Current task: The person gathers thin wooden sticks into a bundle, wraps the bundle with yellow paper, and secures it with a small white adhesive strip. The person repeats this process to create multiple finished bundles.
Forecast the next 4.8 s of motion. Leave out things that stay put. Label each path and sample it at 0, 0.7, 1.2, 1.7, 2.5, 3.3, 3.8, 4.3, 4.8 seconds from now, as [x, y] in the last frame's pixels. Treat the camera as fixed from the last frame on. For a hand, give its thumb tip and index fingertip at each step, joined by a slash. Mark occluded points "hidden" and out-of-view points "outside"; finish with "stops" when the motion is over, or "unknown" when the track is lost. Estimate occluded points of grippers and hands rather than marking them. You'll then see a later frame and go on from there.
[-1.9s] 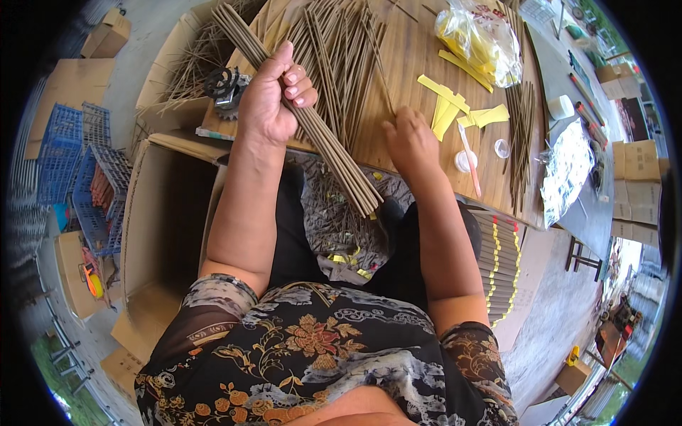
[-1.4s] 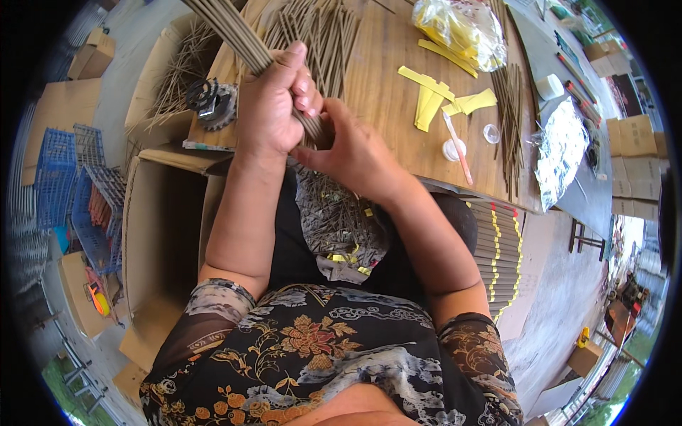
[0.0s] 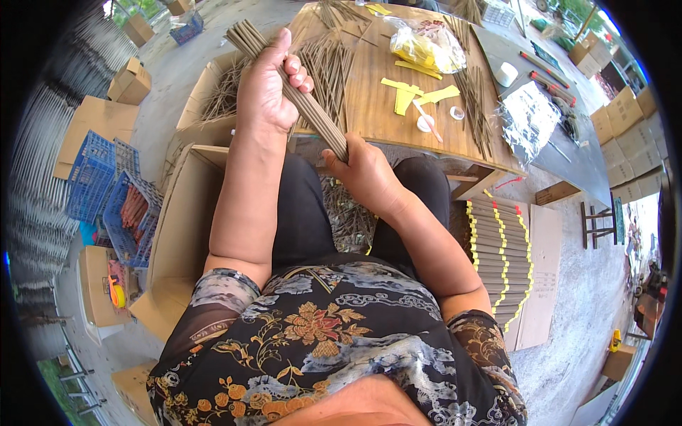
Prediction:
bundle of thin brown sticks: [303, 103] [288, 111] [306, 95] [364, 42] [351, 35] [343, 44] [354, 58] [319, 44] [392, 77]
left hand: [281, 32]/[286, 53] [258, 32]/[259, 53] [280, 4]/[281, 42] [393, 22]/[378, 33] [371, 6]/[360, 23] [385, 41]/[369, 55] [385, 63]/[374, 75] [345, 19]/[337, 38] [401, 110]/[401, 103]
right hand: [327, 155]/[345, 152] [310, 167]/[329, 162] [316, 141]/[329, 141] [351, 86]/[352, 83] [342, 95]/[348, 101] [343, 98]/[345, 95] [347, 101]/[348, 97] [340, 144]/[349, 145] [398, 20]/[393, 17]

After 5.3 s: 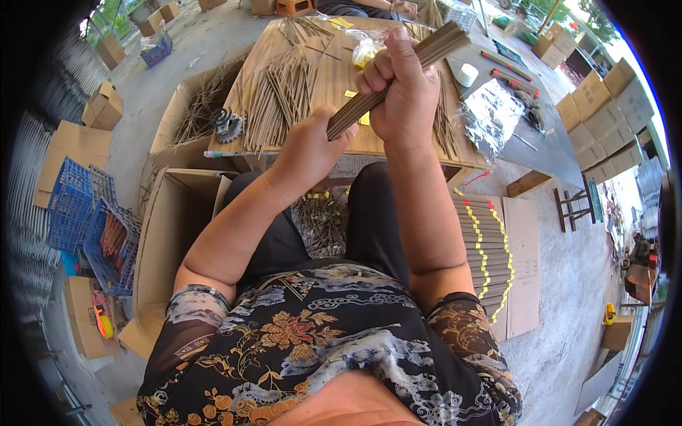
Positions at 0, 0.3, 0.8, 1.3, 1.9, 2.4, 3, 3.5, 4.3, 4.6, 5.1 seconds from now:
bundle of thin brown sticks: [363, 103] [361, 121] [362, 121] [364, 132] [338, 154] [321, 152] [264, 134] [257, 138] [265, 158] [283, 165] [284, 175]
yellow paper strip: [353, 95] [353, 95] [353, 95] [353, 95] [353, 95] [353, 95] [344, 115] [338, 129] [322, 166] [295, 201] [298, 207]
left hand: [353, 127]/[339, 125] [368, 160]/[362, 155] [351, 141]/[345, 132] [347, 155]/[343, 142] [319, 156]/[332, 180] [296, 169]/[310, 193] [249, 150]/[264, 168] [246, 148]/[259, 165] [252, 163]/[267, 184] [269, 181]/[286, 186] [273, 186]/[289, 200]
right hand: [402, 34]/[395, 53] [380, 59]/[376, 88] [362, 66]/[369, 93] [379, 80]/[382, 116] [353, 93]/[356, 122] [326, 99]/[329, 131] [334, 63]/[345, 65] [322, 160]/[325, 133] [321, 135]/[314, 137] [279, 181]/[270, 177] [283, 192]/[279, 179]

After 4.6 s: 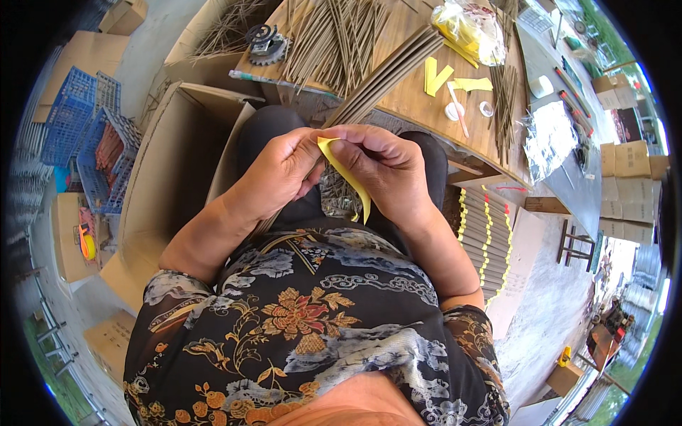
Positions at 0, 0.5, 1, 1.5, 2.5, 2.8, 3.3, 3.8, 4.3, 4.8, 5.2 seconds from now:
bundle of thin brown sticks: [341, 120] [340, 134] [340, 132] [345, 132] [347, 116] [352, 131] [365, 144] [385, 164] [386, 150] [383, 155] [387, 158]
yellow paper strip: [347, 174] [346, 177] [350, 178] [357, 180] [332, 126] [331, 131] [335, 145] [340, 165] [336, 145] [341, 167] [349, 181]
left hand: [318, 137]/[336, 146] [322, 145]/[335, 165] [316, 137]/[334, 171] [325, 140]/[336, 174] [331, 137]/[329, 116] [337, 149]/[340, 118] [343, 163]/[349, 110] [356, 165]/[378, 145] [358, 157]/[356, 183] [356, 170]/[364, 150] [354, 176]/[365, 145]
right hand: [340, 149]/[326, 137] [335, 157]/[332, 138] [336, 155]/[334, 138] [339, 158]/[337, 134] [344, 150]/[341, 139] [347, 159]/[337, 146] [362, 176]/[339, 157] [370, 201]/[345, 166] [369, 167]/[359, 145] [366, 164]/[370, 152] [371, 164]/[374, 149]

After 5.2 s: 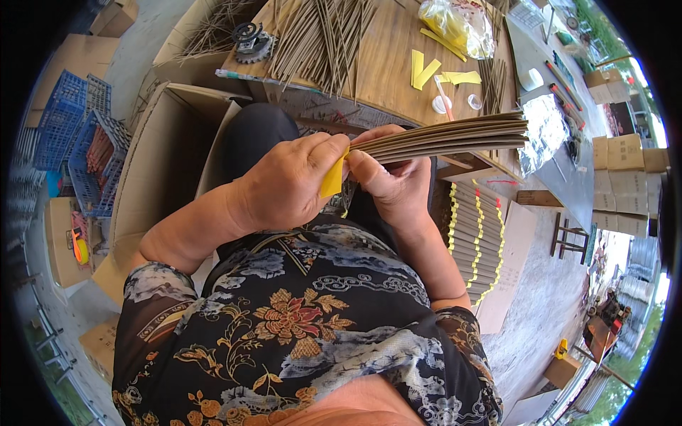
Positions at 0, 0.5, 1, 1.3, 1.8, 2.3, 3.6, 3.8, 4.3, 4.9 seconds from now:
bundle of thin brown sticks: [370, 151] [378, 141] [365, 123] [362, 122] [362, 123] [365, 127] [389, 149] [394, 148] [412, 136] [418, 104]
yellow paper strip: [334, 176] [352, 171] [349, 150] [348, 136] [344, 136] [344, 143] [367, 153] [371, 152] [372, 154] [369, 129]
left hand: [337, 170]/[347, 139] [341, 162]/[351, 134] [335, 141]/[345, 122] [333, 143]/[345, 122] [337, 153]/[349, 129] [345, 143]/[359, 146] [375, 164]/[360, 174] [374, 166]/[362, 159] [375, 163]/[366, 172] [381, 141]/[373, 147]
right hand: [353, 157]/[356, 142] [364, 140]/[362, 140] [351, 136]/[351, 132] [350, 143]/[349, 130] [348, 146]/[349, 134] [348, 156]/[348, 133] [453, 95]/[441, 131] [449, 96]/[441, 135] [446, 91]/[440, 130] [438, 55]/[437, 97]

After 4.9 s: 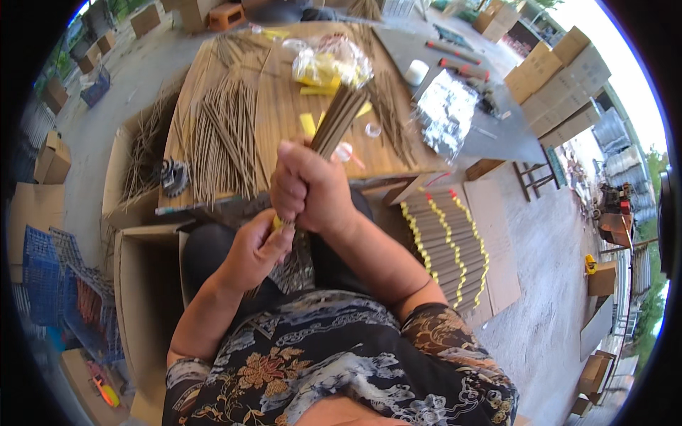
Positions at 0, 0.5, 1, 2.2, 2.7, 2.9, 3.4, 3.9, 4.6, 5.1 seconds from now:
bundle of thin brown sticks: [298, 186] [240, 158] [240, 161] [238, 180] [215, 174] [207, 175] [206, 175] [199, 176] [195, 177] [191, 177]
yellow paper strip: [278, 223] [242, 185] [245, 174] [242, 196] [220, 187] [213, 187] [212, 190] [206, 187] [200, 190] [197, 189]
white and pink glue applicator stick: [352, 157] [352, 157] [345, 130] [241, 199] [260, 171] [257, 195] [246, 212] [225, 216] stops
left hand: [289, 229]/[290, 233] [242, 185]/[256, 192] [231, 169]/[258, 176] [224, 183]/[258, 186] [203, 185]/[235, 186] [193, 188]/[228, 182] [192, 189]/[228, 178] [190, 191]/[221, 183] [186, 191]/[218, 183] [178, 190]/[217, 184]
right hand: [287, 143]/[304, 177] [357, 117]/[367, 115] [359, 150]/[359, 153] [268, 213]/[268, 202] [302, 202]/[296, 197] [298, 216]/[294, 216] [291, 229]/[288, 230] [279, 238]/[266, 218] stops

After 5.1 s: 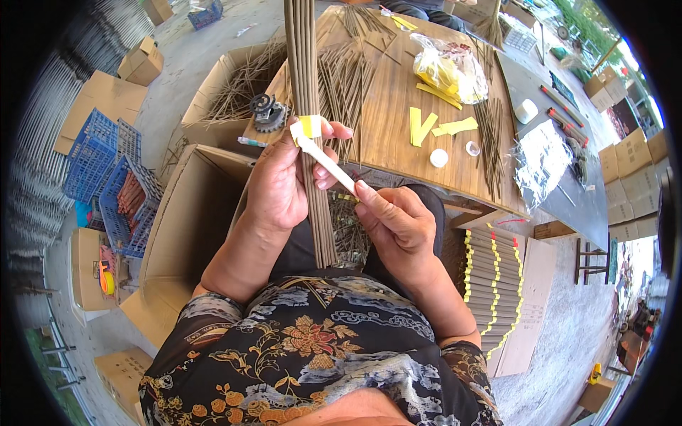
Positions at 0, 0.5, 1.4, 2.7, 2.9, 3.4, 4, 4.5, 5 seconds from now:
bundle of thin brown sticks: [307, 113] [315, 119] [324, 115] [366, 158] [364, 164] [334, 181] [279, 169] [241, 144] [250, 153]
yellow paper strip: [308, 127] [315, 134] [325, 130] [361, 176] [359, 186] [329, 202] [281, 188] [235, 158] [263, 169]
white and pink glue applicator stick: [329, 165] [346, 158] [441, 139] [441, 154] stops
left hand: [288, 120]/[330, 130] [295, 124]/[339, 133] [306, 120]/[339, 135] [339, 166]/[369, 178] [336, 172]/[367, 190] [306, 183]/[345, 204] [260, 176]/[300, 181] [247, 152]/[268, 151] [242, 120]/[252, 111]
right hand: [362, 212]/[360, 186] [378, 201]/[376, 176] [445, 176]/[450, 162] [355, 189]/[342, 159] [357, 198]/[342, 166] [342, 210]/[328, 192] [280, 214]/[268, 167] [274, 244]/[280, 233] [306, 234]/[323, 222]

